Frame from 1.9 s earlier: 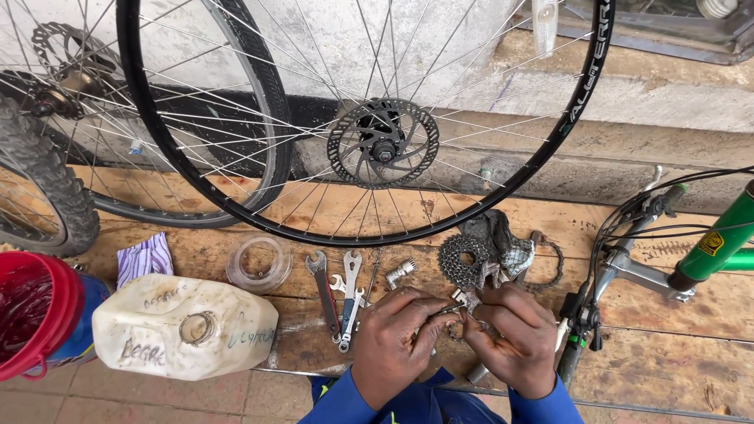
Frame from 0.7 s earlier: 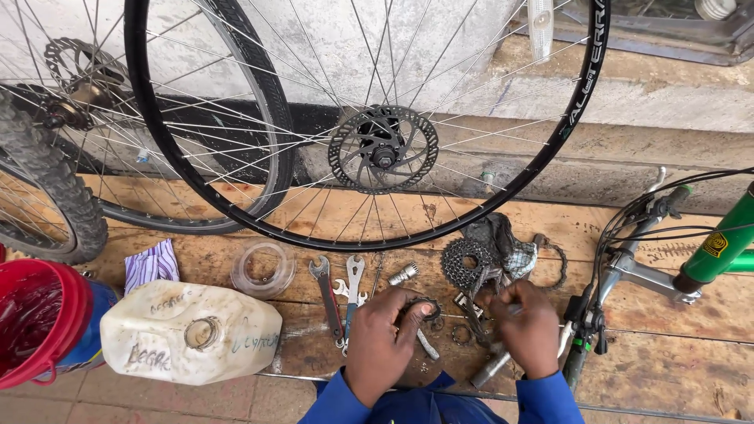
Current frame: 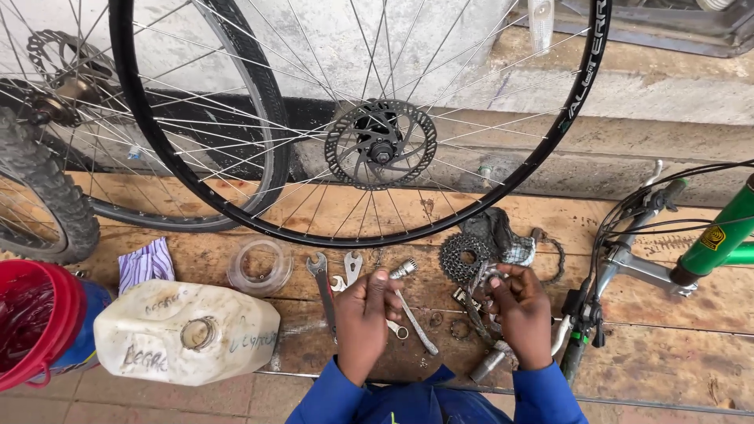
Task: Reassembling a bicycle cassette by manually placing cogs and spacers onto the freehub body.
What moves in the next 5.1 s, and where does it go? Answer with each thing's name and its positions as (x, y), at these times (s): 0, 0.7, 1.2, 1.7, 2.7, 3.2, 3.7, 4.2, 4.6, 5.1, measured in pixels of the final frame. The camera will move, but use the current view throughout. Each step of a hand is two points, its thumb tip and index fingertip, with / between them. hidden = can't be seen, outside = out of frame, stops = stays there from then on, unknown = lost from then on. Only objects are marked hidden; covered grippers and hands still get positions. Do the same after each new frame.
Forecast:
black bicycle wheel with disc rotor, no tire: (378, 133) (378, 133) (378, 133) (375, 135) (404, 173) (381, 181) (382, 146) (398, 142) (393, 152) (394, 154)
dirty grey striped rag: (489, 294) (507, 315) stops
left hand: (381, 274)/(399, 284) (384, 275)/(441, 274) (401, 215)/(391, 190) (396, 134)/(353, 114) (341, 92)/(368, 101) (350, 73)/(376, 98) (367, 60)/(383, 78) (372, 63)/(377, 79) (374, 69)/(390, 74) (382, 58)/(383, 100)
right hand: (495, 285)/(499, 269) (432, 316)/(426, 278) (480, 213)/(490, 193) (578, 69)/(621, 48) outside (728, 378)/(729, 387) unknown

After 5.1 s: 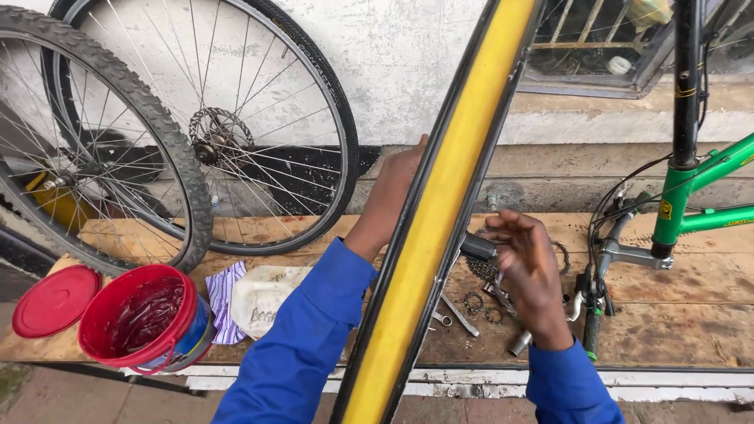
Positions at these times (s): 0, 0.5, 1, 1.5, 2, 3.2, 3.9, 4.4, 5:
black bicycle wheel with disc rotor, no tire: (448, 238) (463, 241) (489, 223) (477, 216) (472, 206) (461, 191) stops
cassette sprocket cluster: (483, 265) (483, 265) (483, 265) (483, 265) (483, 265) (514, 315) (505, 310) (542, 321) (536, 310)
left hand: (444, 150)/(439, 186) (467, 168)/(480, 159) (309, 102)/(363, 119) (343, 130)/(354, 131) (328, 103)/(327, 83) (441, 294)/(430, 285) (477, 354)/(457, 324) (516, 365)/(478, 288) (519, 392)/(480, 300)
right hand: (487, 254)/(495, 217) (506, 227)/(506, 230) (532, 209)/(527, 218) (518, 201)/(514, 221) (503, 204)/(504, 201) (497, 337)/(503, 319) (493, 327)/(495, 324) outside/(518, 400) (559, 357)/(541, 314)

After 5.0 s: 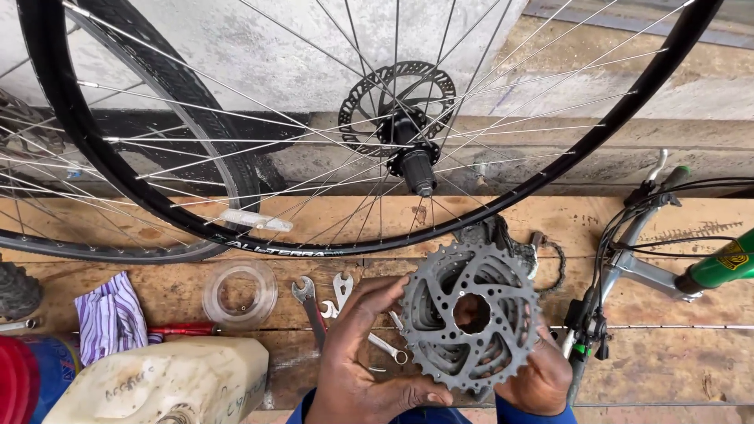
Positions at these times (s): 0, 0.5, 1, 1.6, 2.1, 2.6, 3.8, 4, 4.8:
cassette sprocket cluster: (471, 314) (464, 323) (456, 332) (434, 344) (413, 318) (387, 300) (355, 281) stops
left hand: (453, 407)/(413, 283) (441, 413)/(401, 296) (428, 423)/(389, 304) (356, 377)/(377, 300) (402, 317)/(380, 277) (381, 296)/(355, 267) (350, 278)/(325, 255) stops
right hand: (516, 329)/(498, 281) (521, 335)/(492, 290) (520, 342)/(491, 297) (501, 391)/(488, 291) (451, 365)/(472, 302) (455, 271)/(435, 266) (402, 197)/(435, 185) (408, 202)/(438, 186) (401, 198)/(440, 186)

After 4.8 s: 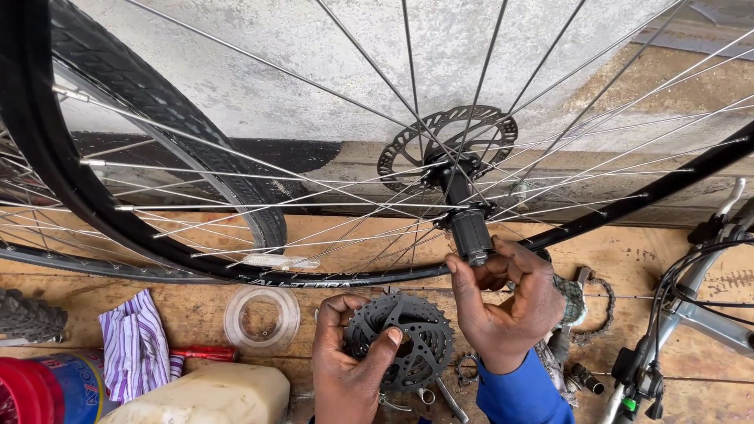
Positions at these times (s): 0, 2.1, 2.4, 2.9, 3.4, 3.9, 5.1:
cassette sprocket cluster: (398, 342) (495, 345) (483, 328) (482, 256) (484, 252) (486, 253) (478, 240)
left hand: (393, 337)/(364, 305) outside/(508, 392) (464, 360)/(455, 349) (452, 279)/(446, 249) (441, 251)/(427, 222) (443, 244)/(430, 218) (471, 259)/(458, 221)
right hand: (454, 253)/(502, 244) outside/(514, 379) (497, 351)/(520, 290) (511, 287)/(542, 235) (522, 265)/(548, 222) (526, 261)/(557, 215) (504, 277)/(544, 241)

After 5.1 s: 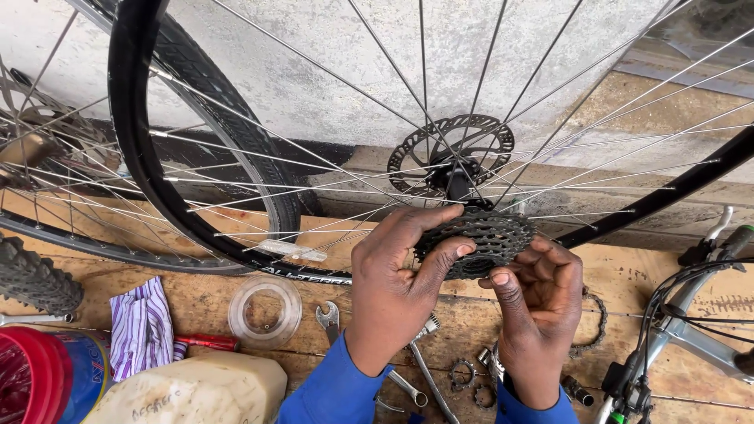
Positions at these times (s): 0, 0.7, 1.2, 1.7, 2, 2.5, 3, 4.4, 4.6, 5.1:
cassette sprocket cluster: (475, 243) (470, 246) (472, 243) (467, 222) stops
small single cog: (462, 372) (462, 372) (462, 372) (462, 372) (462, 372) (462, 372) (462, 372) (471, 377) (471, 408) outside
left hand: (466, 249)/(456, 214) (460, 248)/(451, 224) (481, 285)/(455, 230) (459, 247)/(412, 194) (451, 241)/(401, 202) (455, 249)/(406, 197) (411, 346)/(401, 330) (441, 400)/(450, 359) outside/(444, 401) outside
right hand: (497, 274)/(534, 244) (500, 271)/(518, 232) (500, 268)/(526, 229) (495, 241)/(537, 210) (492, 232)/(552, 185) (495, 234)/(554, 192) (482, 376)/(483, 355) (481, 398)/(490, 405) outside outside

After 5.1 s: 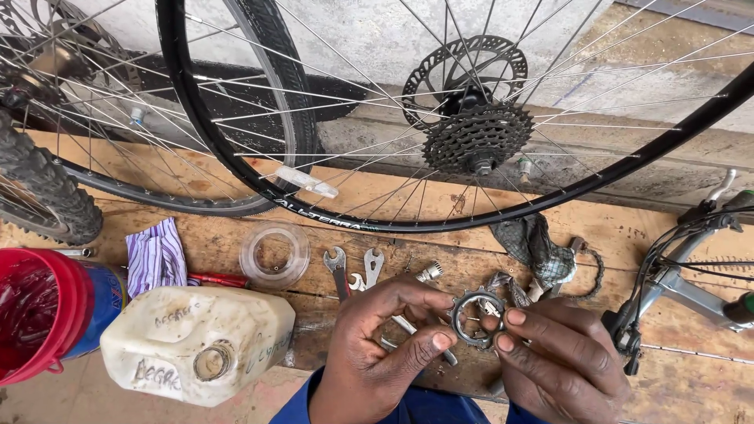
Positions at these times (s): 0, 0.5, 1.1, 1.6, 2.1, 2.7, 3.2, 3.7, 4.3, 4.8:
small single cog: (478, 319) (483, 321) (480, 322) (482, 328) (475, 221) (486, 165) stops
left hand: (451, 334)/(447, 308) (455, 336)/(450, 309) (450, 341)/(446, 311) (458, 331)/(443, 285) (458, 232)/(450, 226) (463, 168)/(467, 158) (459, 172)/(462, 160) (462, 166)/(461, 161) (466, 171)/(469, 167) (463, 172)/(465, 169)
right hand: (489, 335)/(503, 346) (493, 339)/(510, 348) (489, 340)/(506, 356) (496, 329)/(513, 330) (498, 217)/(506, 203) (508, 172)/(514, 162) (510, 167)/(515, 159) (511, 173)/(512, 168) (510, 172)/(513, 165) (512, 167)/(516, 163)

